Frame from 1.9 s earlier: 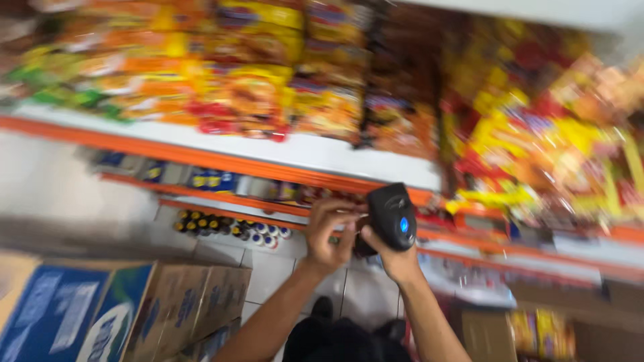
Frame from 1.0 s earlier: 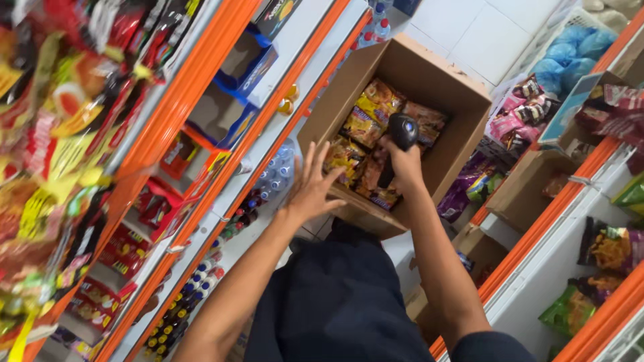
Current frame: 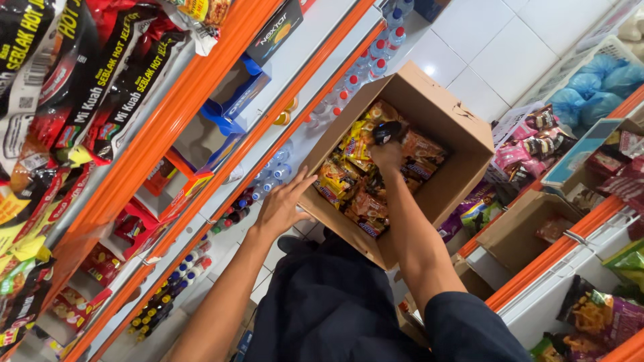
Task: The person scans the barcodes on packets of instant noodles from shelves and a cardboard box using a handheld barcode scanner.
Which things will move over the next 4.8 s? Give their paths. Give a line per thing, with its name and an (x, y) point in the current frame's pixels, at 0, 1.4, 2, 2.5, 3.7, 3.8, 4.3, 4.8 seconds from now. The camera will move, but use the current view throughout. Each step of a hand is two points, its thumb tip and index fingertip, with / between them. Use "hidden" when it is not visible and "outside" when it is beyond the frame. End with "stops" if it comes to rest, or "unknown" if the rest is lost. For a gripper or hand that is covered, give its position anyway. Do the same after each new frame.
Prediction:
black handheld barcode scanner: (387, 134) (325, 258) (287, 288) (280, 325) outside outside outside outside
red and yellow noodle packet: (362, 141) (249, 257) (193, 287) (170, 311) outside outside outside outside
left hand: (313, 222)/(314, 176) (220, 271)/(223, 246) (205, 322)/(196, 283) (196, 330)/(189, 300) outside outside outside outside
right hand: (370, 147)/(380, 147) (288, 274)/(302, 257) (258, 306)/(268, 288) (264, 340)/(266, 328) outside outside outside outside

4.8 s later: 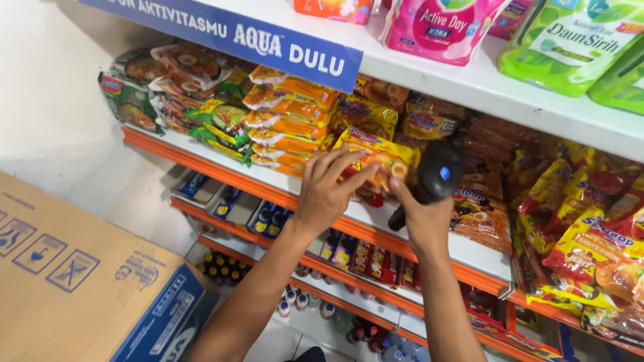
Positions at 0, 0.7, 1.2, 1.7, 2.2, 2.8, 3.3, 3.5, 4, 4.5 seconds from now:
black handheld barcode scanner: (437, 176) (408, 140) (454, 238) outside outside outside outside outside outside outside
red and yellow noodle packet: (372, 163) (364, 146) (357, 151) hidden hidden hidden hidden hidden hidden hidden
left hand: (351, 182)/(376, 166) (358, 159)/(356, 143) (390, 229)/(394, 223) outside outside outside outside outside outside outside/(447, 356)
right hand: (395, 182)/(412, 169) (380, 150)/(390, 153) (418, 237)/(427, 224) outside outside outside outside outside outside outside

